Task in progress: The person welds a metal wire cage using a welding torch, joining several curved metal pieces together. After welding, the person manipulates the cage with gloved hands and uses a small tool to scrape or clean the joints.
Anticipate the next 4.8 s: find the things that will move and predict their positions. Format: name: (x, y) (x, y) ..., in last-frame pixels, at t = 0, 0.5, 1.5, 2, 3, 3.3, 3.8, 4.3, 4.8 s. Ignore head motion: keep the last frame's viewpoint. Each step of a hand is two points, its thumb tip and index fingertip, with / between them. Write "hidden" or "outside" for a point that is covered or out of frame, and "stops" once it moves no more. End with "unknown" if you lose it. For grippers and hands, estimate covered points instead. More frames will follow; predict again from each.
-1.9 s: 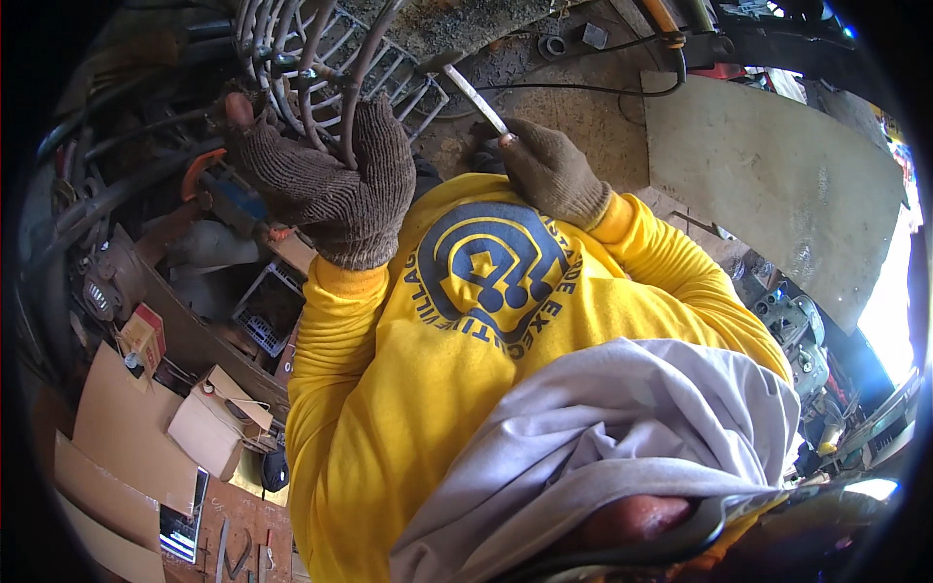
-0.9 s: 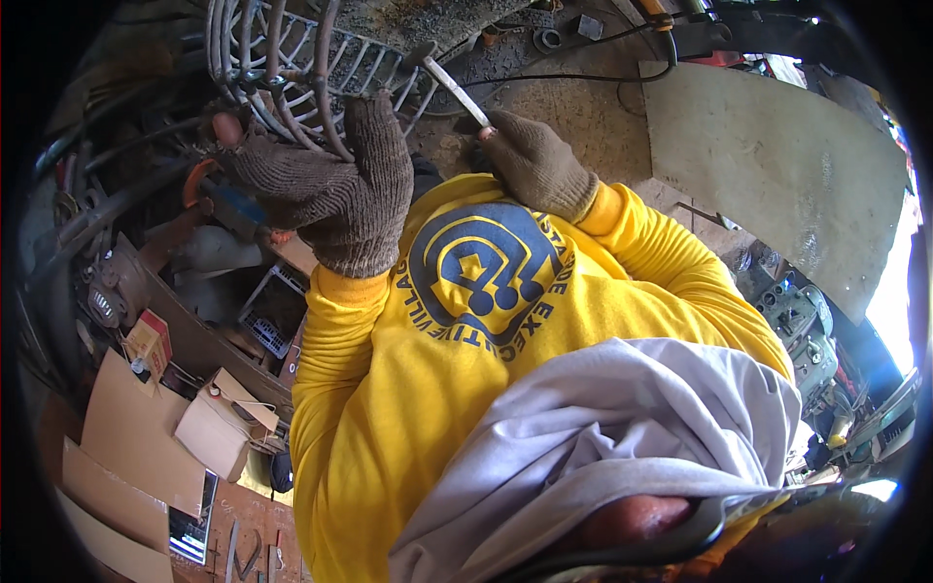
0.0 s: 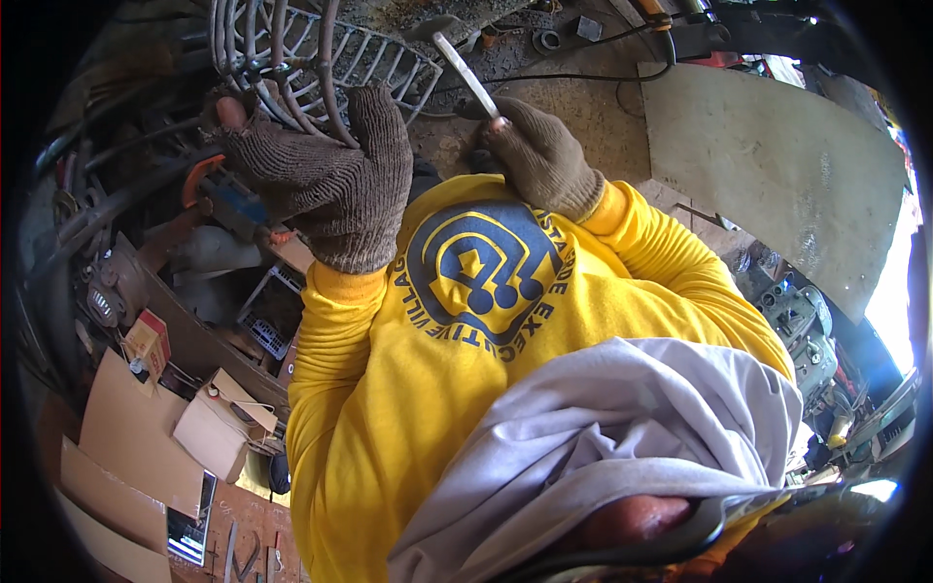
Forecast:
curved metal wire cage: (318, 64) (319, 65) (292, 76) (347, 65) (372, 51) (365, 48) (331, 51) stops
metal chipping hammer: (459, 67) (459, 68) (465, 75) (471, 76) (487, 72) (491, 73) (484, 77) (476, 76) (464, 67)
left hand: (372, 103)/(230, 125) (379, 100)/(231, 111) (358, 105)/(204, 136) (375, 113)/(277, 101) (393, 104)/(288, 64) (385, 97)/(282, 59) (391, 89)/(248, 63) (398, 80)/(250, 56) (382, 92)/(251, 64)
right hand: (489, 126)/(478, 113) (487, 125)/(476, 114) (501, 137)/(484, 119) (499, 116)/(495, 114) (511, 126)/(503, 123) (512, 131)/(504, 125) (512, 138)/(502, 136) (506, 136)/(497, 130) (492, 125)/(486, 121)

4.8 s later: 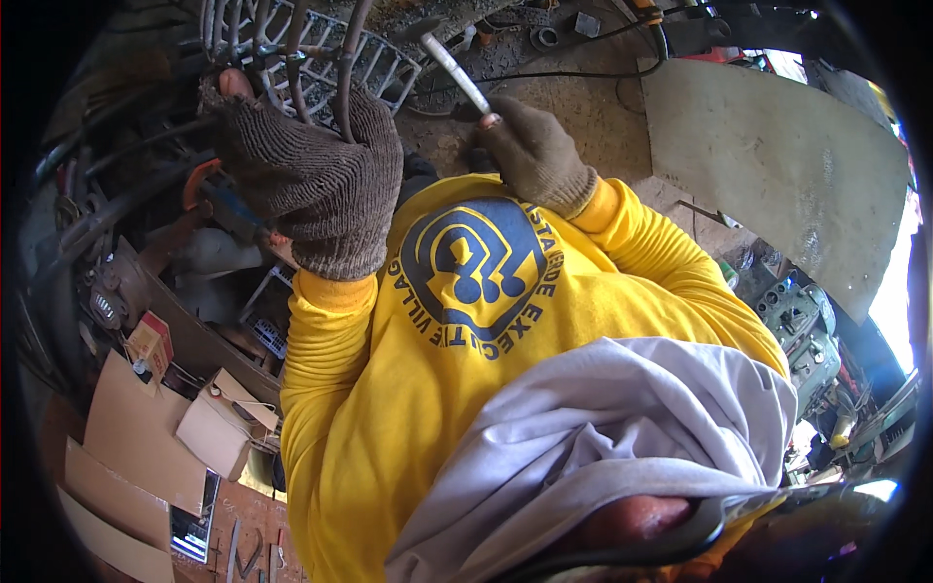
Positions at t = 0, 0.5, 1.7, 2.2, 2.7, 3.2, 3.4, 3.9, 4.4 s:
curved metal wire cage: (306, 55) (310, 49) (269, 89) (288, 108) (299, 104) (300, 107) (308, 101) stops
metal chipping hammer: (449, 67) (456, 59) (500, 51) (434, 67) (434, 56) (409, 59) (402, 69) (413, 47) (404, 49)
left hand: (361, 97)/(227, 80) (358, 87)/(231, 60) (274, 139)/(159, 159) (258, 155)/(180, 144) (280, 131)/(209, 97) (279, 141)/(219, 113) (281, 142)/(225, 115) (274, 143)/(232, 122) (269, 146)/(237, 129)
right hand: (478, 124)/(474, 121) (485, 114)/(480, 108) (516, 109)/(506, 100) (472, 118)/(467, 102) (468, 118)/(464, 96) (463, 114)/(456, 82) (460, 109)/(455, 78) (451, 106)/(446, 69) (449, 104)/(444, 67)

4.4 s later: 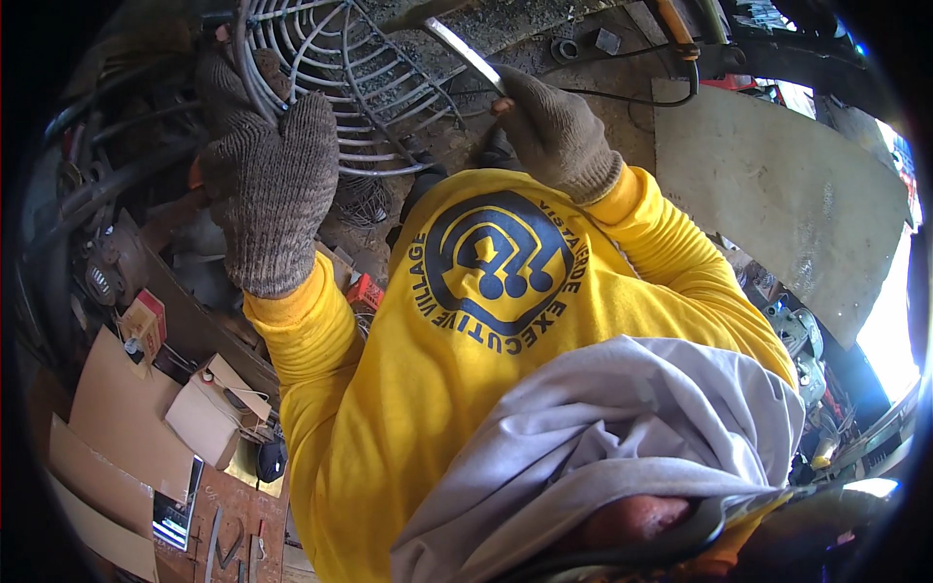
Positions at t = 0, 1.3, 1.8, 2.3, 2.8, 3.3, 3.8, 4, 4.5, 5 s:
curved metal wire cage: (350, 82) (322, 57) (317, 49) (343, 62) (344, 86) (342, 93) (344, 88) (358, 85) (359, 92) (379, 107)
metal chipping hammer: (458, 50) (408, 54) (445, 59) (478, 56) (453, 76) (462, 69) (434, 59) (433, 70) (434, 74) (457, 77)
left hand: (307, 126)/(275, 104) (270, 72)/(256, 66) (273, 59)/(228, 38) (279, 99)/(261, 75) (295, 112)/(266, 63) (289, 105)/(265, 88) (298, 121)/(263, 83) (304, 112)/(254, 76) (311, 110)/(256, 53) (342, 106)/(267, 46)
right hand: (495, 110)/(493, 73) (458, 106)/(463, 86) (476, 112)/(465, 90) (511, 120)/(507, 111) (501, 138)/(497, 108) (500, 142)/(497, 109) (484, 127)/(480, 95) (488, 121)/(485, 93) (492, 125)/(490, 95) (510, 136)/(507, 105)

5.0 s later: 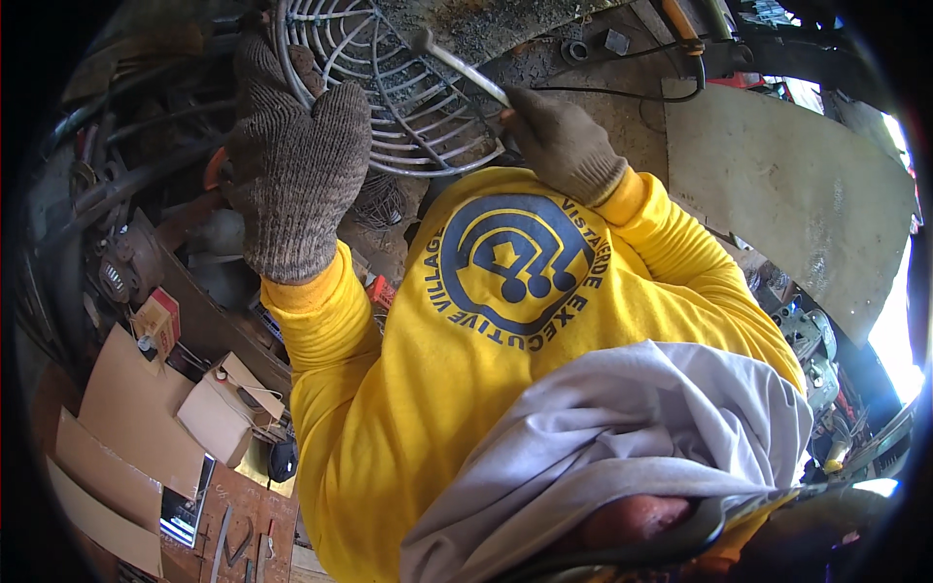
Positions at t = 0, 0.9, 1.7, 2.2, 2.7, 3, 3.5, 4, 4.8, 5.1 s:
curved metal wire cage: (385, 87) (373, 87) (377, 81) (372, 65) (386, 68) (389, 69) (386, 69) (385, 62) (379, 63) (368, 63)
metal chipping hammer: (458, 66) (459, 56) (441, 41) (431, 46) (451, 52) (453, 47) (446, 45) (438, 38) (440, 31) (457, 24)
left hand: (351, 88)/(283, 36) (328, 97)/(287, 46) (321, 62)/(270, 40) (314, 51)/(268, 28) (333, 49)/(281, 29) (333, 44)/(279, 34) (324, 46)/(277, 33) (273, 56)/(282, 33) (273, 53)/(287, 29) (288, 57)/(297, 34)
right hand: (510, 118)/(506, 90) (507, 118)/(499, 96) (493, 90)/(489, 71) (487, 89)/(489, 81) (503, 104)/(502, 90) (508, 97)/(510, 88) (499, 93)/(499, 90) (488, 84)/(490, 72) (490, 83)/(491, 82) (500, 76)/(497, 70)

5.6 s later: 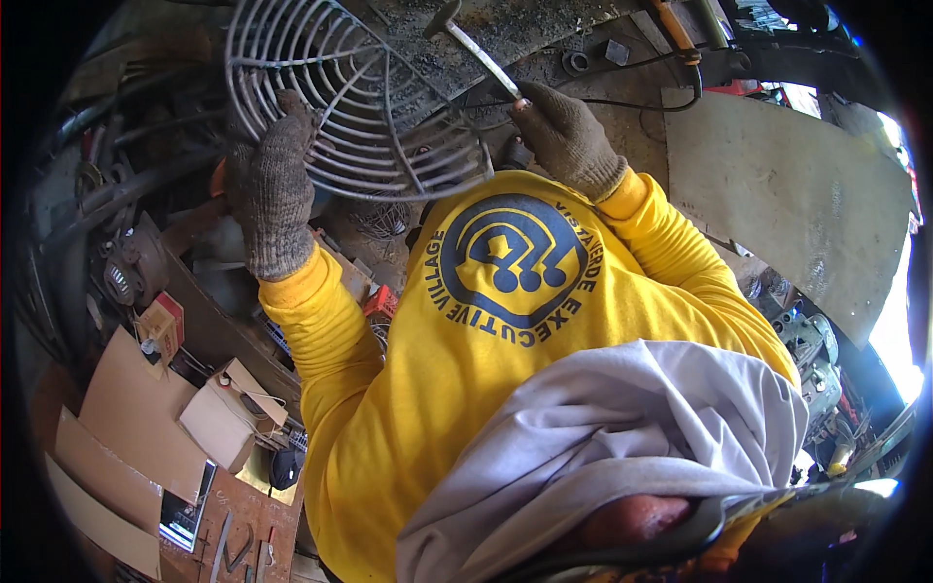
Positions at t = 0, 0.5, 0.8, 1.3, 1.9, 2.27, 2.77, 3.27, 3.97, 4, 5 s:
curved metal wire cage: (353, 99) (361, 97) (361, 96) (320, 119) (320, 138) (322, 139) (323, 139) (280, 126) (419, 50) (427, 49) (382, 70)
metal chipping hammer: (477, 54) (453, 80) (451, 84) (539, 33) (550, 44) (543, 49) (534, 49) outside (617, 7) stops
left hand: (290, 137)/(285, 118) (296, 111)/(299, 89) (291, 111)/(297, 86) (253, 157)/(247, 128) (217, 172)/(207, 141) (214, 173)/(203, 143) (211, 179)/(198, 149) (212, 165)/(173, 138) (378, 122)/(421, 98) (384, 123)/(426, 104) (290, 127)/(328, 87)
right hand: (517, 105)/(514, 93) (495, 117)/(490, 101) (497, 124)/(491, 115) (555, 89)/(552, 74) (551, 100)/(551, 82) (544, 103)/(544, 85) (543, 101)/(545, 82) (576, 34)/(580, 15) (572, 34)/(575, 8) (568, 33)/(557, 13) (603, 26)/(495, 27)

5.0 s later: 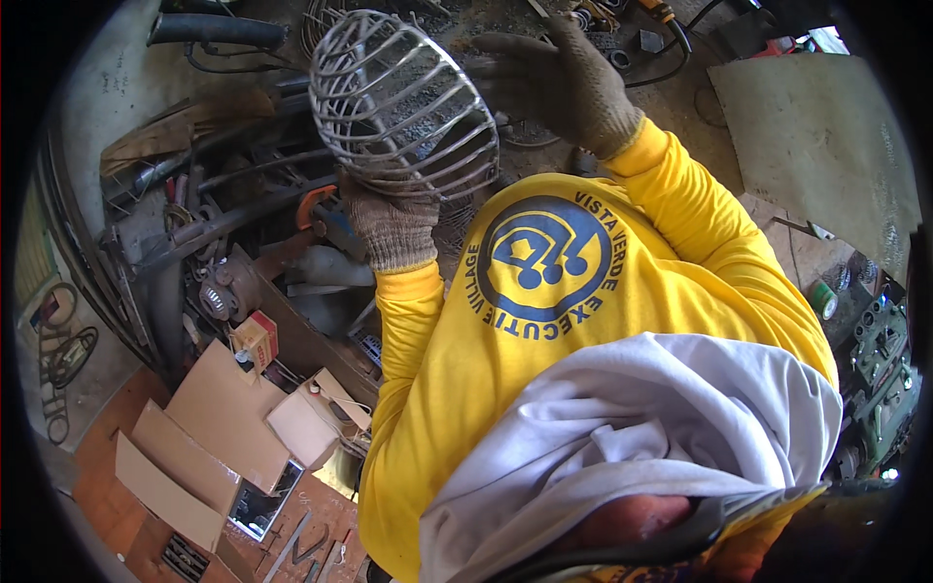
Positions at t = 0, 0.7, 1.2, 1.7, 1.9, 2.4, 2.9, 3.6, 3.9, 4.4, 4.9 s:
curved metal wire cage: (404, 105) (360, 102) (340, 110) (335, 134) (339, 150) (356, 142) (355, 165) (367, 157) (373, 148) (382, 149) (373, 154)
metal chipping hammer: (536, 9) (523, 11) (522, 14) (486, 32) stops
left hand: (339, 163)/(361, 128) (312, 175)/(304, 146) (320, 179)/(277, 161) (300, 196)/(278, 178) (285, 226)/(298, 193) (299, 208)/(312, 169) (308, 220)/(322, 194) (332, 211)/(338, 192) (338, 205)/(339, 191) (342, 194)/(346, 188) (322, 209)/(328, 193)
right hand: (565, 16)/(477, 48) (567, 61)/(575, 43) (549, 72)/(553, 61) (557, 51)/(561, 26) (549, 57)/(549, 32) (567, 68)/(573, 38) (558, 132)/(553, 99) (577, 150)/(572, 127) (576, 151)/(572, 132) (572, 156)/(571, 139) (570, 157)/(569, 141)

